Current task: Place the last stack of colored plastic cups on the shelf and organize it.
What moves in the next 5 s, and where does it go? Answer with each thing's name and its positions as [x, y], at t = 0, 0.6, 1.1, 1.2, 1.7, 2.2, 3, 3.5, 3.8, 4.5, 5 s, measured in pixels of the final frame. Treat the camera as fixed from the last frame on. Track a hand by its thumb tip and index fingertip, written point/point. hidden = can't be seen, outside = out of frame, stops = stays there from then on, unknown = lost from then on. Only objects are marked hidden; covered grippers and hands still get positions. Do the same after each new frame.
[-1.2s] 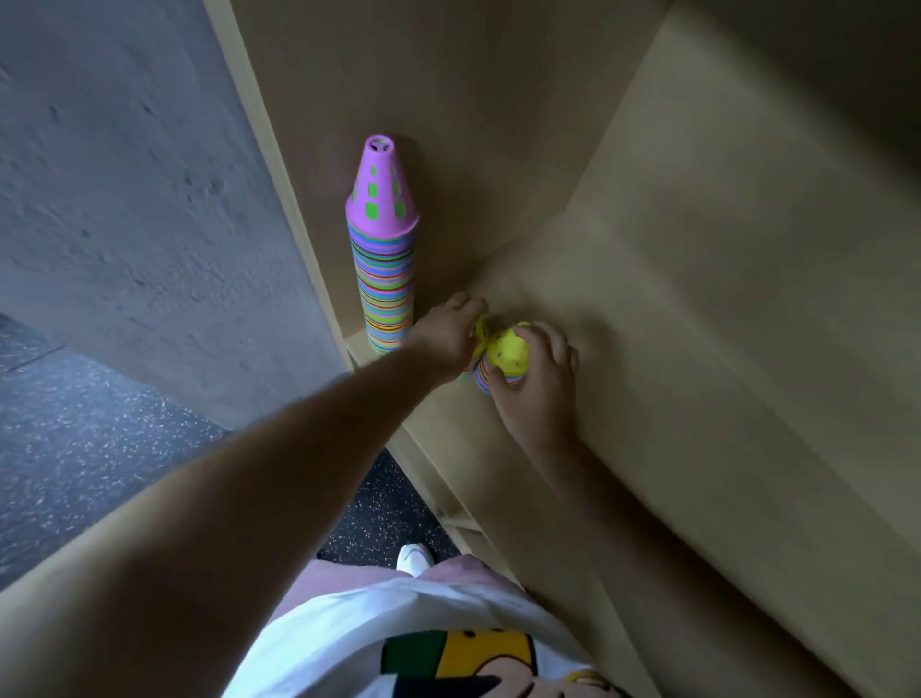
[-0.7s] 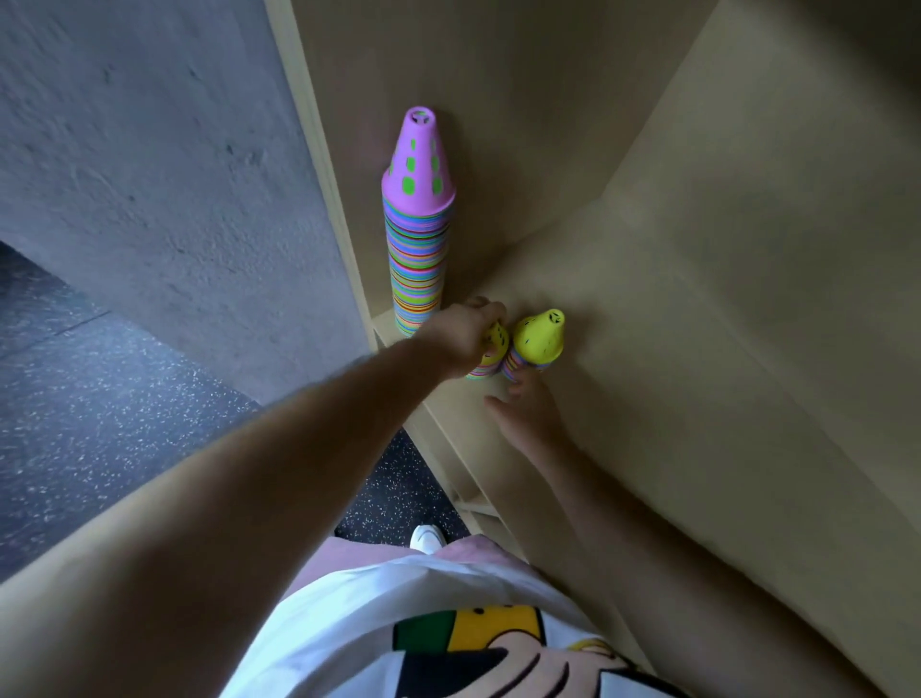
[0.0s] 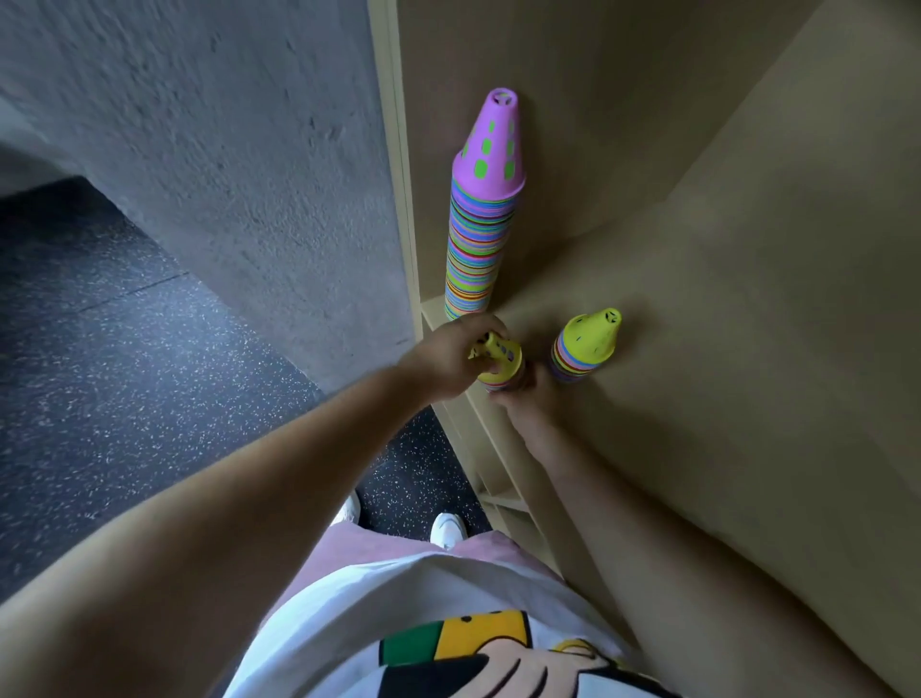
short cup stack with slotted yellow top: [499, 363] outside outside [527, 20] [523, 71] stops
short cup stack with plain yellow top: [583, 345] [583, 345] [583, 345] [583, 345] [583, 345] [600, 349] [544, 333] outside hidden outside outside
left hand: [488, 367]/[499, 336] outside outside [528, 50]/outside [577, 222]/[579, 189] [603, 365]/[624, 319] [516, 333]/[516, 301] outside unknown
right hand: [486, 391]/[505, 372] [507, 157]/[559, 87] [477, 143]/[522, 81] [476, 163]/[516, 115] [558, 256]/[589, 222] [582, 398]/[624, 365] [551, 379]/[584, 339] [568, 133]/[678, 19] outside [473, 16]/[540, 29] [528, 21]/outside

